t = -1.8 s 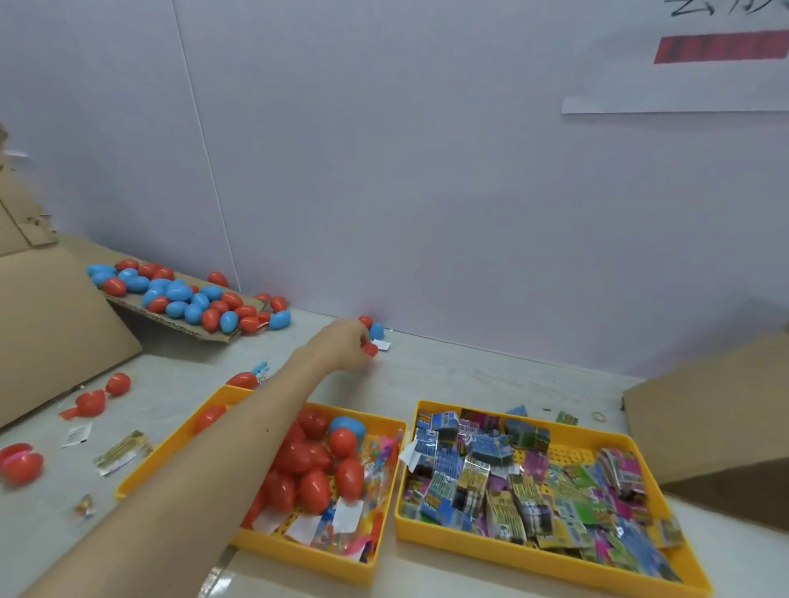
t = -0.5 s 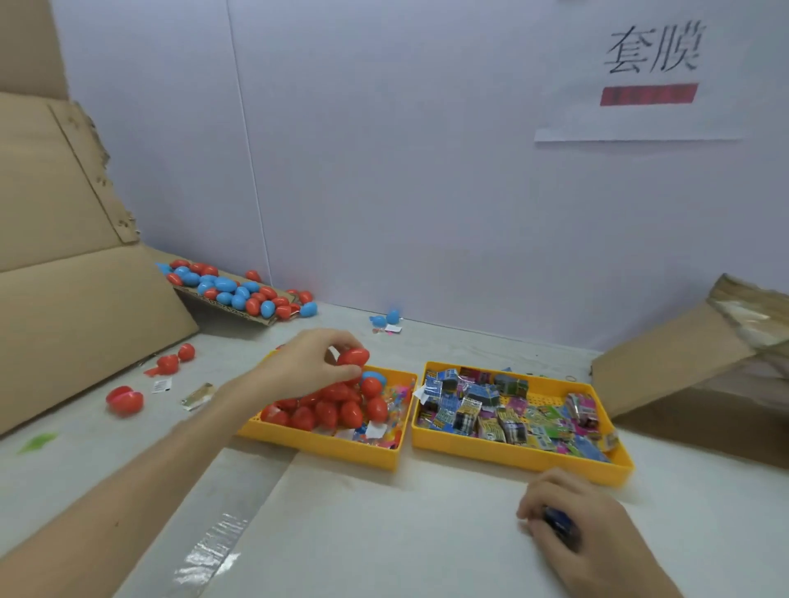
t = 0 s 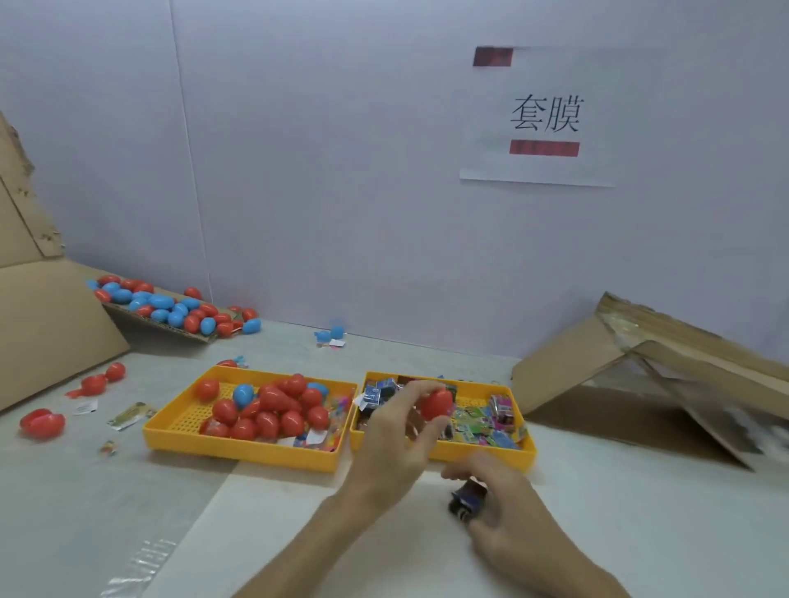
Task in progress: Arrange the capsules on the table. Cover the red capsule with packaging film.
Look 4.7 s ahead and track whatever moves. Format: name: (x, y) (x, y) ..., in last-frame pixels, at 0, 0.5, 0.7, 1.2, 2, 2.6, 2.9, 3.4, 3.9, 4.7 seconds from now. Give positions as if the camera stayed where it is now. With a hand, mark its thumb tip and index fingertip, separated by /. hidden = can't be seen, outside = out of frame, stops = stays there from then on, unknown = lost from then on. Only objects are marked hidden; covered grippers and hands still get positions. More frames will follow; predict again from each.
red egg-shaped capsule: (436, 403) (449, 444) (460, 459) (442, 432) (440, 482) (443, 487) (439, 485) (433, 468) (433, 464) (430, 455)
blue film sleeve: hidden hidden hidden hidden hidden hidden (450, 498) (500, 453) (475, 472) (477, 451)
left hand: (445, 417)/(446, 395) (457, 462)/(456, 422) (467, 476)/(460, 447) (453, 447)/(451, 422) (475, 508)/(462, 482) (470, 512)/(469, 480) (472, 511)/(465, 488) (460, 479)/(464, 465) (469, 471)/(468, 468) (476, 466)/(472, 446)
right hand: (481, 519)/(443, 485) (474, 466)/(470, 452) (476, 464)/(470, 453) (478, 465)/(467, 442) (477, 491)/(469, 490) (469, 501)/(459, 498) (463, 492)/(458, 491) (503, 454)/(505, 450) (470, 480)/(472, 456) (480, 462)/(474, 467)

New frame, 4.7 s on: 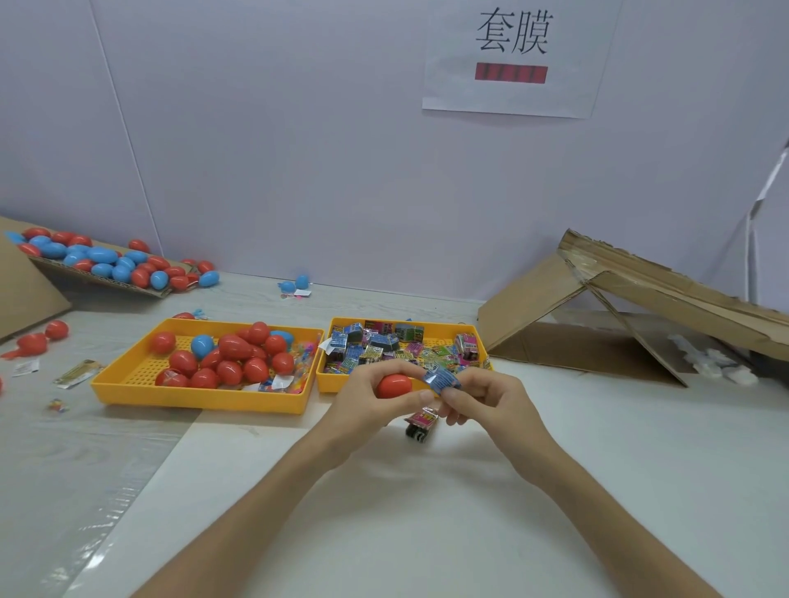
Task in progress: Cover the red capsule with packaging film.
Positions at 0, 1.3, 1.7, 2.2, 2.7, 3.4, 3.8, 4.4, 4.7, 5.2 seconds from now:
red egg-shaped capsule: (394, 386) (392, 385) (381, 381) (382, 383) (388, 356) (422, 375) stops
blue film sleeve: (440, 380) (426, 401) (414, 397) (398, 414) (442, 372) (453, 367) (452, 360) (446, 373) stops
left hand: (439, 393)/(435, 374) (421, 385)/(414, 387) (407, 388)/(398, 393) (404, 393)/(396, 399) (383, 348)/(417, 339) (416, 366)/(432, 362) (411, 365)/(430, 361) (415, 367)/(437, 364) (418, 363)/(441, 354) (419, 362)/(434, 364)
right hand: (444, 390)/(438, 395) (435, 397)/(430, 369) (420, 428)/(411, 398) (414, 435)/(405, 415) (443, 385)/(442, 395) (451, 378)/(447, 390) (455, 374)/(450, 388) (443, 387)/(437, 399) (445, 385)/(437, 397) (440, 386)/(440, 392)

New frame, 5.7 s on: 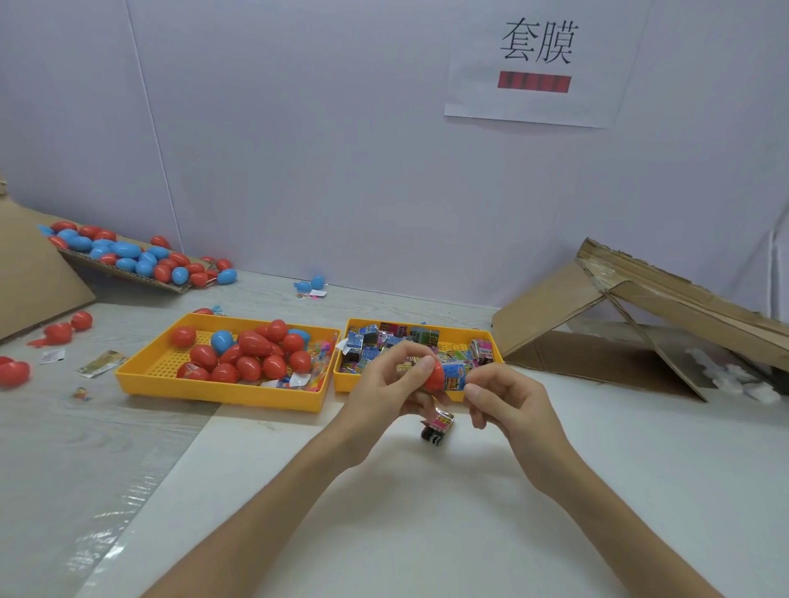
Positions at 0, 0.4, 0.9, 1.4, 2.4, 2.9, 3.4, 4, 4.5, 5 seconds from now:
left hand: (433, 362)/(439, 365) (433, 361)/(433, 379) (437, 363)/(430, 382) (430, 361)/(423, 380) (431, 363)/(421, 382) (435, 361)/(419, 380) (431, 362)/(417, 380) (443, 377)/(429, 373) (446, 383)/(434, 375) (442, 380)/(440, 371)
right hand: (461, 389)/(463, 389) (458, 393)/(459, 398) (465, 394)/(462, 395) (455, 395)/(456, 401) (452, 404)/(452, 406) (455, 400)/(452, 408) (451, 399)/(449, 409) (455, 395)/(458, 393) (456, 395)/(459, 366) (452, 397)/(456, 367)

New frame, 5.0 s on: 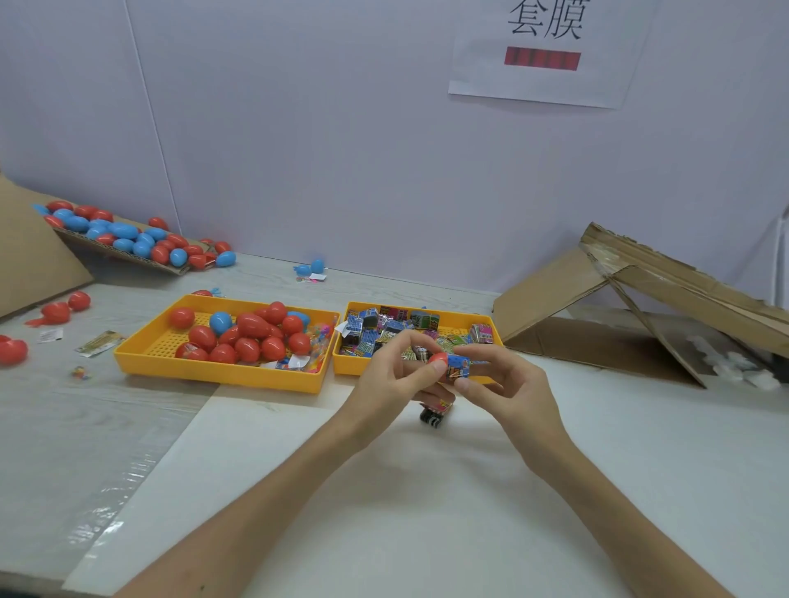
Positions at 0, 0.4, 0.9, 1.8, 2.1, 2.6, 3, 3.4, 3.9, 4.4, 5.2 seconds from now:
red egg-shaped capsule: (441, 364) (447, 371) (446, 379) (453, 373) (456, 375) (462, 356) stops
left hand: (441, 362)/(440, 353) (438, 369)/(441, 359) (443, 380)/(438, 364) (449, 383)/(446, 360) (452, 387)/(446, 368) (446, 369)/(447, 362) (448, 365)/(457, 358) (445, 367)/(457, 348) (451, 371)/(461, 354) (442, 361)/(459, 355) (454, 367)/(469, 367)
right hand: (452, 379)/(456, 349) (452, 380)/(454, 351) (457, 383)/(444, 359) (462, 369)/(448, 371) (460, 372)/(447, 364) (461, 376)/(469, 352) (461, 373)/(463, 347) (466, 373)/(464, 343) (472, 364)/(464, 350) (468, 369)/(464, 344) (472, 368)/(472, 355)

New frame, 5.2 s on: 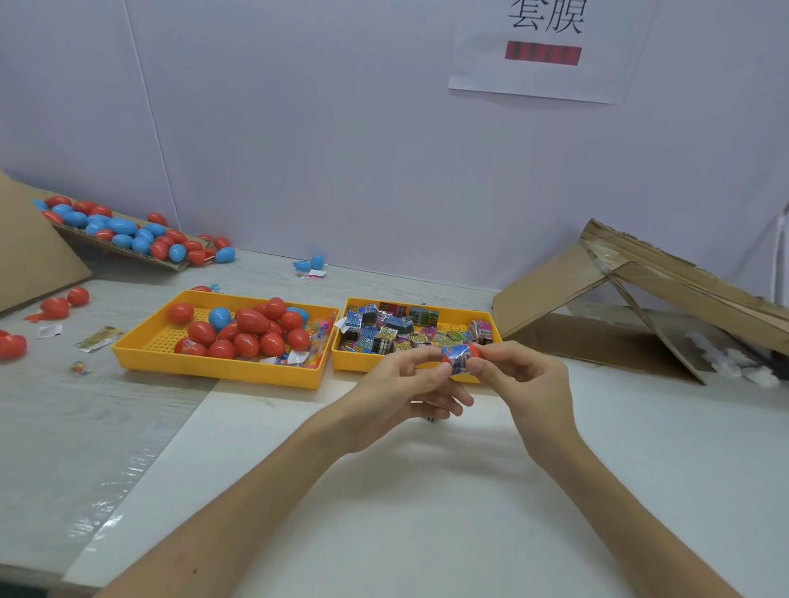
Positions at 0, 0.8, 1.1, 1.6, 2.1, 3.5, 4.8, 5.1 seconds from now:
red egg-shaped capsule: (462, 356) (462, 357) (462, 355) (463, 356) (454, 357) (453, 362) (511, 248) (646, 246)
stack of printed film sleeves: (432, 419) (432, 419) hidden hidden hidden hidden (431, 404) (432, 401)
blue film sleeve: (457, 359) (457, 358) (457, 356) (456, 358) (453, 357) (456, 362) (517, 240) (648, 247)
left hand: (453, 362)/(468, 363) (449, 358)/(466, 369) (448, 352)/(464, 378) (448, 349)/(465, 380) (440, 339)/(469, 390) (446, 352)/(453, 380) (441, 410)/(452, 403) (437, 405)/(451, 395)
right hand: (471, 363)/(471, 351) (469, 368)/(468, 352) (465, 366)/(471, 333) (467, 369)/(468, 341) (464, 367)/(461, 344) (469, 360)/(465, 343) (518, 244)/(503, 249) (500, 264)/(487, 259)

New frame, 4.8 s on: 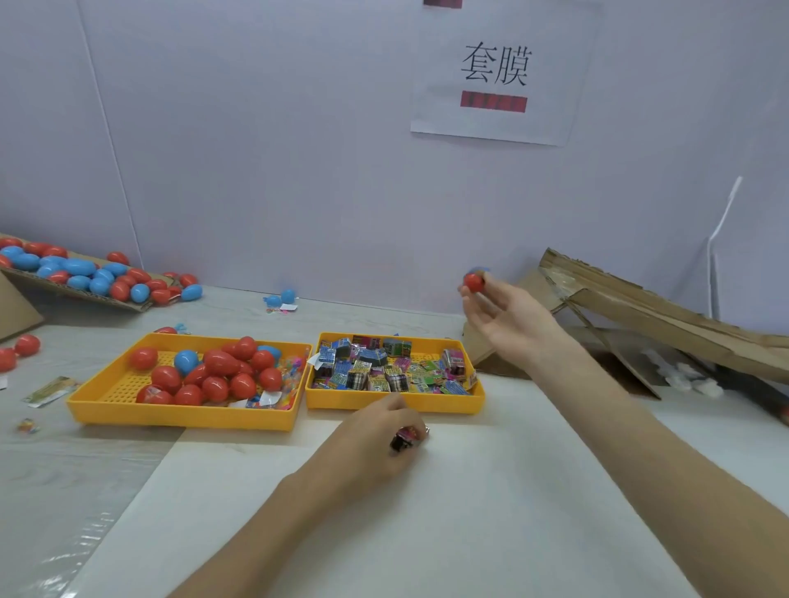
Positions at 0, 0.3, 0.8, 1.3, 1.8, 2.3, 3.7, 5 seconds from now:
red egg-shaped capsule: (475, 281) (594, 276) (594, 276) hidden hidden hidden hidden hidden
stack of printed film sleeves: (407, 438) (408, 435) (403, 414) (398, 394) (399, 397) (402, 411) (413, 433) (413, 433)
blue film sleeve: (480, 274) (597, 277) hidden hidden hidden hidden hidden hidden
purple film sleeve: hidden hidden hidden hidden hidden hidden (423, 393) (447, 379)
left hand: (418, 442)/(427, 434) (414, 437)/(427, 427) (401, 414)/(403, 396) (390, 391)/(393, 375) (413, 404)/(404, 383) (418, 417)/(419, 402) (363, 428)/(400, 397) (365, 366)/(367, 299)
right hand: (482, 276)/(468, 280) (466, 295)/(454, 291) (414, 422)/(403, 407) (418, 407)/(412, 395) (405, 403)/(405, 401) (417, 404)/(410, 410) (434, 386)/(434, 390) (455, 381)/(452, 378)

